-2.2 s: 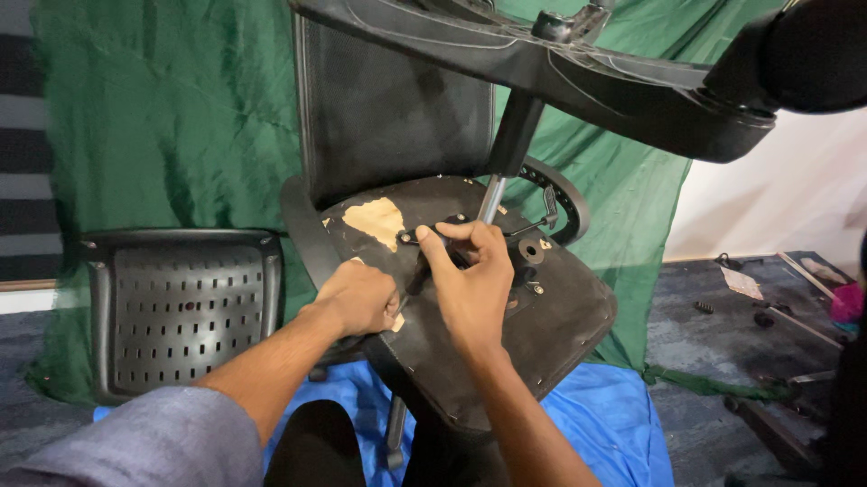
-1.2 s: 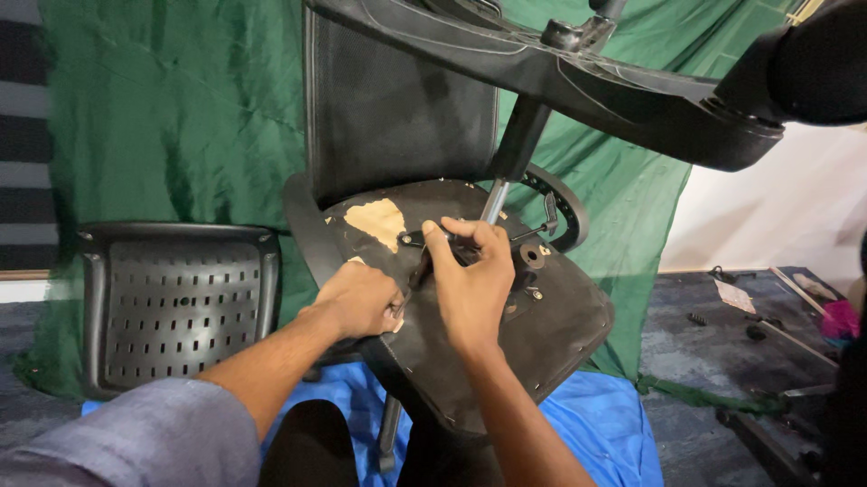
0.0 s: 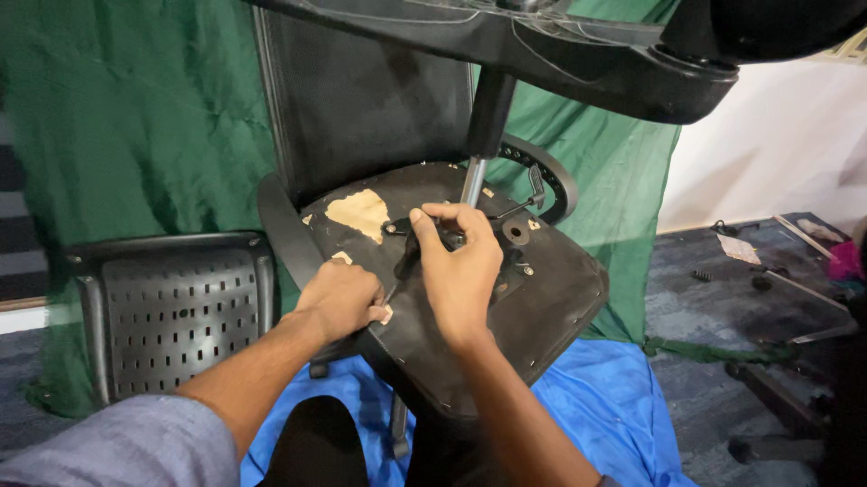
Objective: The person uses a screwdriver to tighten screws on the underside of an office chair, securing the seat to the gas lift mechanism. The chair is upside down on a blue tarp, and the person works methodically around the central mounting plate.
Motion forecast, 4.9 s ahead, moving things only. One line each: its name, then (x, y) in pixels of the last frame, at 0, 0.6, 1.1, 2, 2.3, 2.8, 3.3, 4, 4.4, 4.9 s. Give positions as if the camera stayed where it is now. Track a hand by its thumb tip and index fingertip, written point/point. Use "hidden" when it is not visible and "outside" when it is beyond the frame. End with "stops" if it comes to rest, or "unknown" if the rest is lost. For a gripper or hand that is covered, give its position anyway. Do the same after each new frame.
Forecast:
black-handled screwdriver: (405, 265) (404, 263) (406, 264) (398, 271) (398, 268) (394, 269) stops
right hand: (418, 214)/(428, 211) (419, 216)/(425, 203) (428, 216)/(434, 201) (409, 230)/(422, 221) (419, 229)/(423, 215) (406, 232)/(416, 224) (405, 233)/(416, 217) (405, 232)/(415, 215) (394, 233)/(404, 216) (404, 220)/(410, 215)

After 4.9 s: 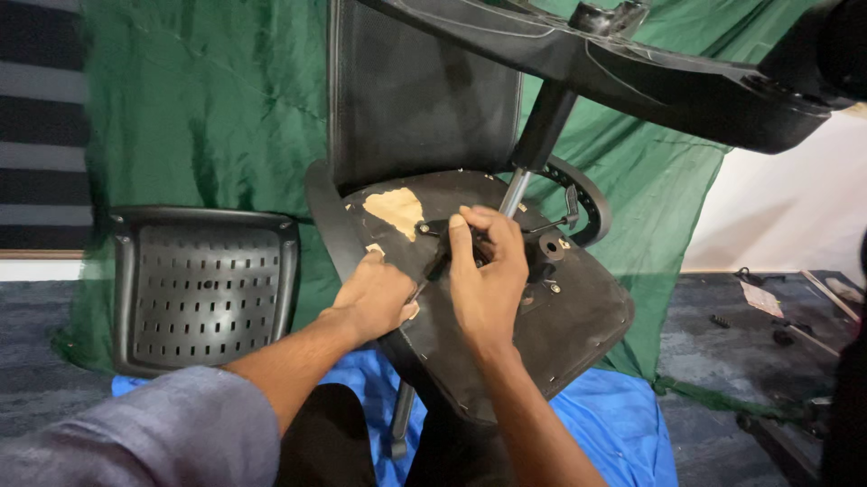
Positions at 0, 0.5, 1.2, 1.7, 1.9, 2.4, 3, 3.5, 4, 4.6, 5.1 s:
black-handled screwdriver: (435, 268) (432, 267) (432, 265) (431, 265) (431, 267) (478, 268) (484, 273) (504, 268) (501, 268) stops
left hand: (415, 313)/(392, 306) (411, 310)/(412, 303) (414, 310)/(411, 303) (411, 310)/(408, 305) (415, 309)/(409, 304) (405, 294)/(414, 289) (381, 291)/(394, 288) (381, 286)/(394, 279) (381, 293)/(387, 283) stops
right hand: (455, 219)/(461, 215) (446, 229)/(454, 212) (453, 225)/(460, 214) (441, 232)/(453, 222) (437, 233)/(455, 221) (493, 227)/(506, 218) (511, 225)/(524, 214) (539, 231)/(550, 211) (536, 234)/(537, 217) (527, 235)/(524, 215) (519, 232)/(521, 215)

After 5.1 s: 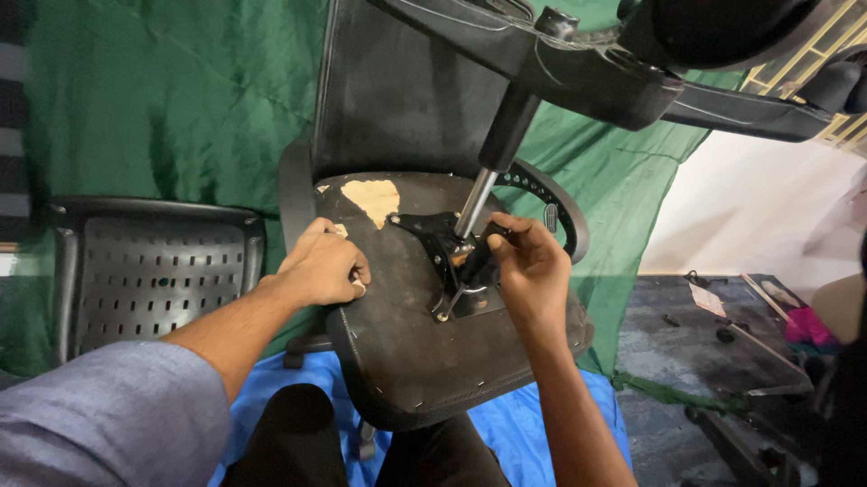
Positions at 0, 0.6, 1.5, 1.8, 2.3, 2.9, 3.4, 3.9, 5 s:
left hand: (358, 292)/(358, 286) (352, 286)/(359, 285) (353, 284)/(360, 288) (356, 290)/(357, 288) (359, 293)/(357, 292) (351, 283)/(358, 288) (358, 279)/(366, 283) (463, 339)/(459, 323) (451, 318)/(450, 318)
right hand: (493, 236)/(496, 219) (482, 231)/(486, 221) (472, 228)/(481, 222) (483, 229)/(480, 225) (499, 221)/(493, 214) (477, 226)/(492, 227) stops

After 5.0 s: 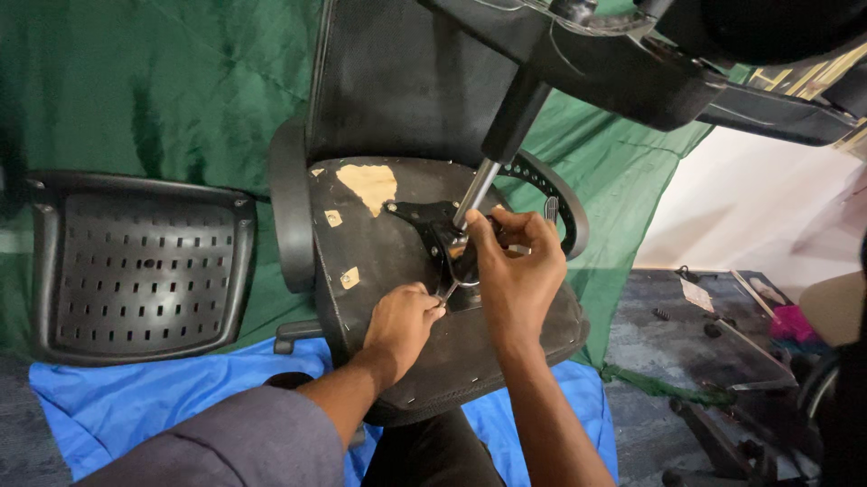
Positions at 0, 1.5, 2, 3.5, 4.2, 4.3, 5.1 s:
black-handled screwdriver: (462, 268) (461, 272) (465, 268) (437, 259) stops
left hand: (441, 310)/(439, 309) (446, 315)/(438, 311) (440, 314)/(442, 309) (414, 305)/(410, 298) stops
right hand: (475, 215)/(496, 218) (472, 216)/(485, 220) (475, 218)/(488, 227) (458, 207)/(462, 200) (457, 208)/(470, 215) (461, 208)/(468, 209) (448, 207)/(466, 209)

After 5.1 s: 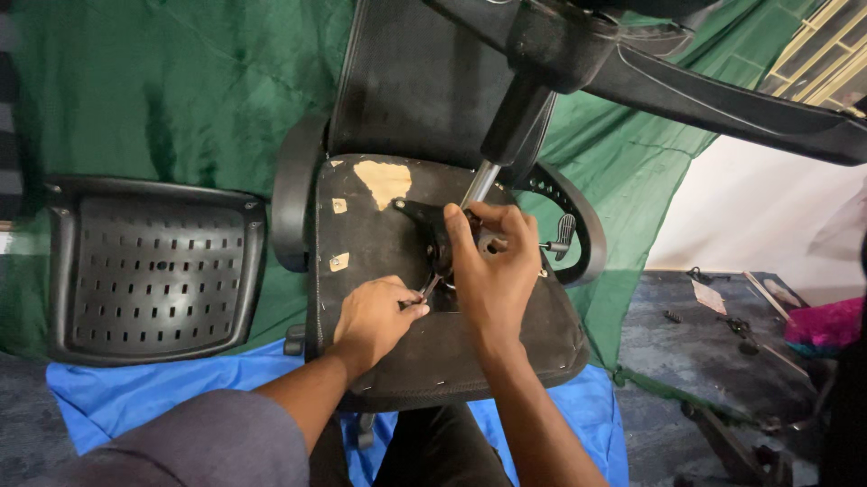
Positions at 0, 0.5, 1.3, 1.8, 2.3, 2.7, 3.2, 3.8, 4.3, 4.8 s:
right hand: (456, 211)/(475, 212) (446, 215)/(466, 216) (478, 212)/(481, 208) (475, 211)/(486, 204) (465, 209)/(472, 203) (467, 209)/(479, 209) (463, 213)/(475, 216) (466, 209)/(476, 202) (465, 209)/(471, 199) (475, 210)/(483, 199)

